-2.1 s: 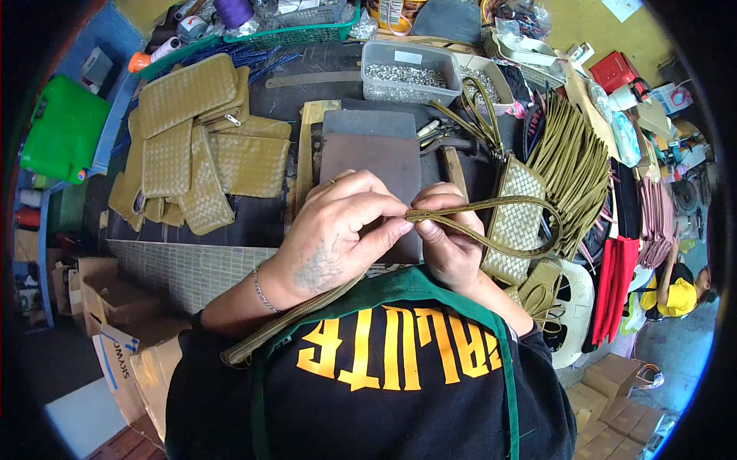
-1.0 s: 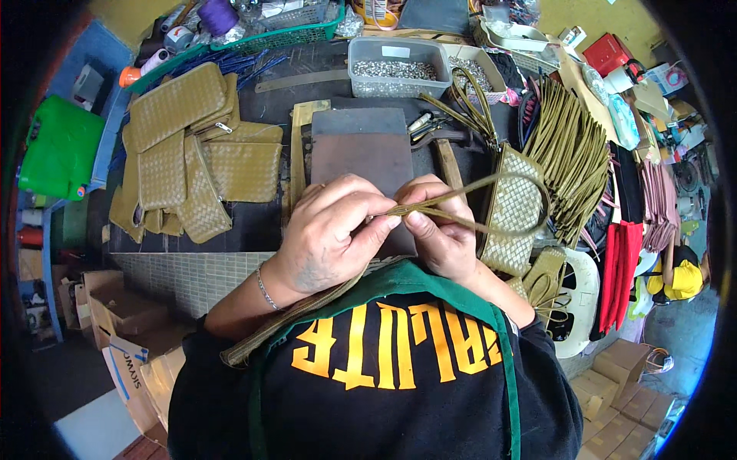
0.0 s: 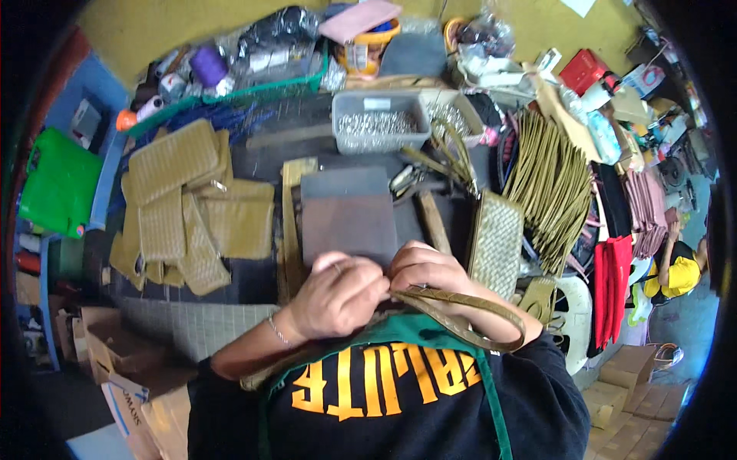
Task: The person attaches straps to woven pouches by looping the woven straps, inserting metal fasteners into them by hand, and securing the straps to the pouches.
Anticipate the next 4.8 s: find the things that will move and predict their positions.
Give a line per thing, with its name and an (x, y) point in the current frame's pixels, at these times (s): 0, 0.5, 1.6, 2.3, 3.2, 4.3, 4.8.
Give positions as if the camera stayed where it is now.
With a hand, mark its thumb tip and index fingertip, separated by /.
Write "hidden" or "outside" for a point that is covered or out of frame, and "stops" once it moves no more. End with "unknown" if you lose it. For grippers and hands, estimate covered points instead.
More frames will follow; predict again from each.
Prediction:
olive woven zip pouch: (276, 370) (282, 377) (283, 372) (280, 366) (287, 365) (288, 356) (297, 356)
olive woven strap: (466, 316) (455, 283) (457, 326) (457, 341) (477, 252) (458, 246) (471, 216)
left hand: (377, 294)/(384, 281) (359, 287)/(362, 276) (368, 298)/(377, 287) (369, 308)/(375, 299) (390, 301)/(379, 236) (375, 281)/(374, 267) (391, 292)/(392, 260)
right hand: (401, 294)/(394, 270) (399, 129)/(400, 129) (388, 284)/(379, 279) (392, 307)/(381, 300) (380, 283)/(382, 267) (399, 267)/(392, 251) (413, 267)/(406, 256)

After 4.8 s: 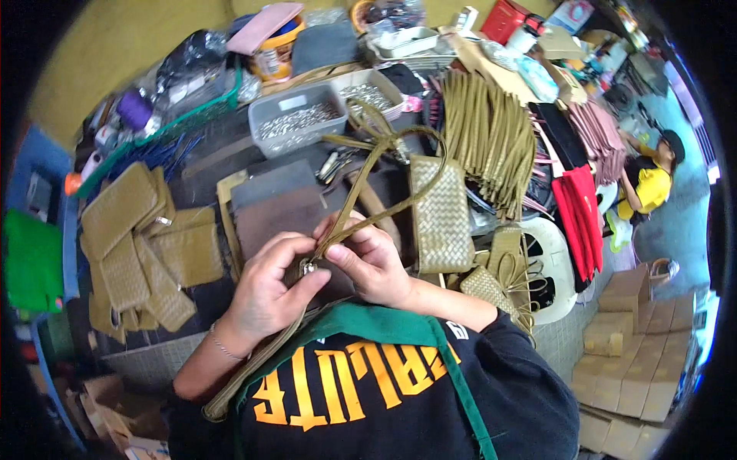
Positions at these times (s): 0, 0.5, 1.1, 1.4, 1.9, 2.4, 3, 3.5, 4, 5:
olive woven zip pouch: (256, 361) (514, 251) (448, 209) stops
olive woven strap: (386, 178) (546, 73) (379, 127) stops
olive woven zip pouch: (119, 209) (119, 209) (127, 201) (143, 192) (233, 144) (281, 180) (293, 189) (296, 257) (231, 251) (274, 329)
left hand: (320, 275)/(315, 244) (162, 228)/(155, 223) (108, 218)/(96, 229) (121, 212)/(108, 220) (204, 187)/(187, 177) (269, 218)/(256, 172) (270, 229)/(248, 210) (258, 198)/(274, 142) (268, 191)/(293, 180) (330, 251)/(343, 258)
right hand: (336, 244)/(328, 236) (537, 125)/(530, 121) (446, 171)/(452, 148) (419, 208)/(421, 179) (285, 182)/(281, 149) (293, 212)/(293, 178) (349, 125)/(358, 128) (317, 140)/(316, 140) (296, 134)/(293, 141) (437, 138)/(448, 136)

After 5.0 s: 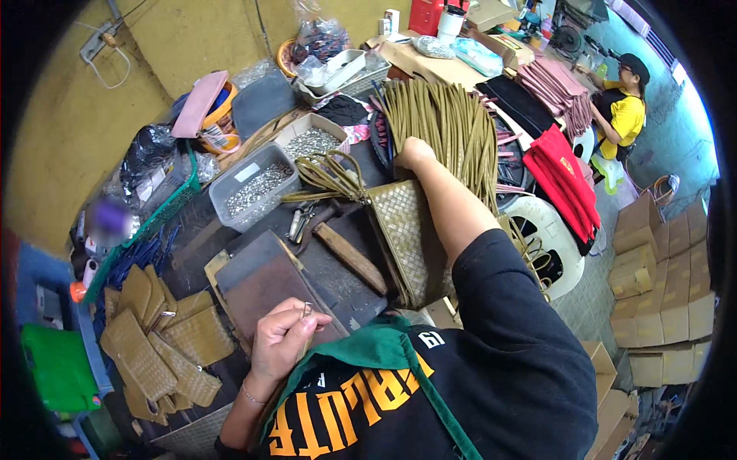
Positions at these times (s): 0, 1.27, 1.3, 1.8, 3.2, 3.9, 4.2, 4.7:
olive woven zip pouch: (280, 397) (280, 390) (280, 386) (277, 392) (288, 362) (278, 391) (275, 398) (270, 399)
olive woven strap: hidden (305, 239) (310, 227) (340, 182) (360, 183) (295, 243) (324, 233) (327, 241)
left hand: (311, 318)/(326, 319) (290, 301)/(301, 300) (290, 303)/(300, 301) (284, 306)/(293, 308) (273, 329)/(273, 316) (260, 296)/(283, 291) (289, 327)/(293, 308) (285, 313)/(284, 301)
right hand: (397, 160)/(408, 153) (313, 185)/(315, 186) (320, 172)/(321, 174) (381, 98)/(371, 106) (414, 97)/(394, 88) (289, 258)/(283, 252) (311, 255)/(304, 240) (315, 272)/(306, 252)

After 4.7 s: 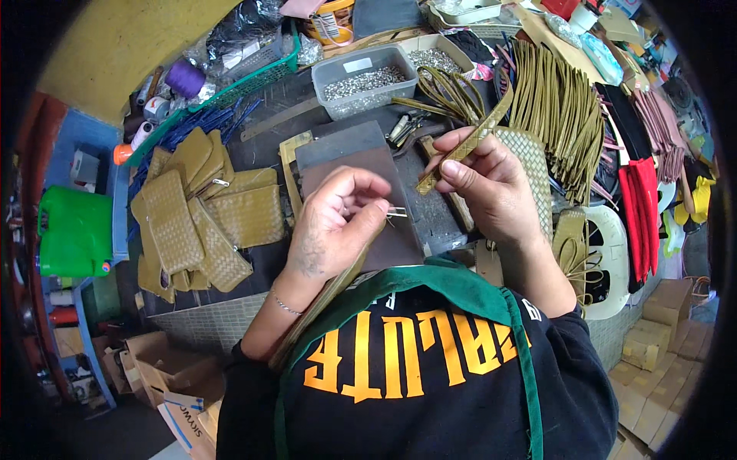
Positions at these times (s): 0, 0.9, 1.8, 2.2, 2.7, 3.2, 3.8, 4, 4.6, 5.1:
olive woven zip pouch: (322, 299) (321, 305) (318, 278) (305, 263) (309, 313) (317, 310) (310, 310) (308, 307) (310, 318) (303, 319)
olive woven strap: (470, 140) (441, 153) (358, 81) (319, 145) (331, 140) (342, 138) (341, 137) (337, 143) (369, 144) (387, 140)
left hand: (384, 204)/(386, 189) (389, 208)/(389, 201) (322, 214)/(328, 213) (316, 202)/(318, 201) (324, 192)/(323, 191) (340, 188)/(338, 189) (337, 185)/(332, 188) (334, 187)/(329, 189) (351, 203)/(347, 193) (360, 203)/(350, 196)
right hand: (446, 166)/(440, 144) (419, 173)/(417, 157) (438, 22)/(434, 26) (447, 85)/(452, 78) (443, 83)/(448, 78) (441, 83)/(448, 82) (449, 37)/(446, 37) (411, 91)/(406, 85) (371, 197)/(365, 190) (373, 189)/(383, 169)

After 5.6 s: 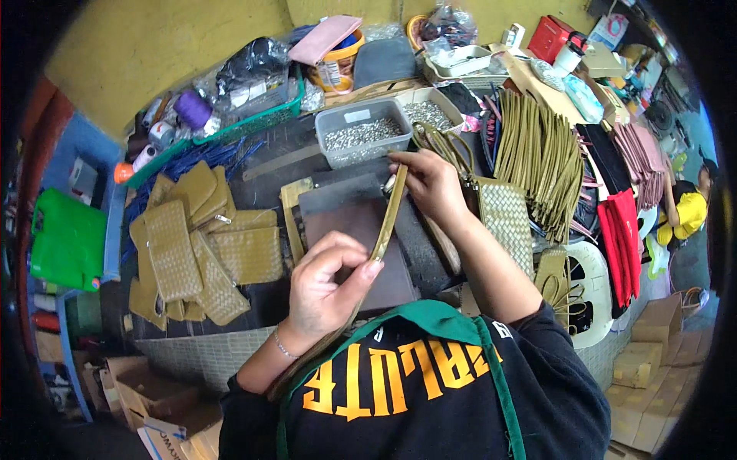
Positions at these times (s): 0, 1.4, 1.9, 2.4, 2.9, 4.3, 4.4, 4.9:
olive woven zip pouch: (311, 351) (292, 371) (293, 373) hidden hidden hidden hidden hidden
olive woven strap: (393, 207) (460, 266) (462, 280) (461, 258) (443, 272) (443, 238) (447, 241) (446, 258)
left hand: (376, 265)/(371, 268) (361, 276)/(361, 268) (361, 280)/(353, 266) (360, 273)/(358, 260) (360, 265)/(341, 250) (365, 282)/(362, 268) stops
right hand: (397, 172)/(396, 158) (393, 263)/(405, 243) (391, 267)/(399, 252) (376, 272)/(379, 234) (367, 262)/(382, 231) (373, 154)/(376, 151) (374, 149)/(377, 146) (366, 145)/(356, 144)

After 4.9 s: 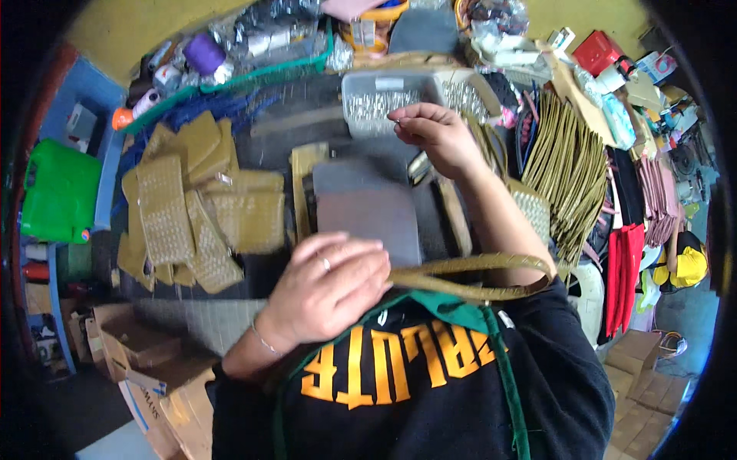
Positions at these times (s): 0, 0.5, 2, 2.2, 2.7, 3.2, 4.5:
olive woven zip pouch: hidden hidden (288, 365) (290, 364) (316, 321) (316, 318) (544, 295)
olive woven strap: (478, 276) (479, 321) (490, 228) (492, 228) (480, 199) (480, 193) (681, 218)
left hand: (380, 288)/(383, 274) (384, 303)/(393, 291) (399, 289)/(397, 234) (399, 286)/(396, 237) (388, 250)/(397, 264) (382, 246)/(389, 256) (620, 217)/(623, 190)
right hand: (403, 122)/(392, 118) (413, 283)/(405, 280) (390, 273)/(394, 262) (389, 270)/(393, 259) (428, 250)/(416, 226) (418, 246)/(414, 223) (658, 233)/(638, 205)

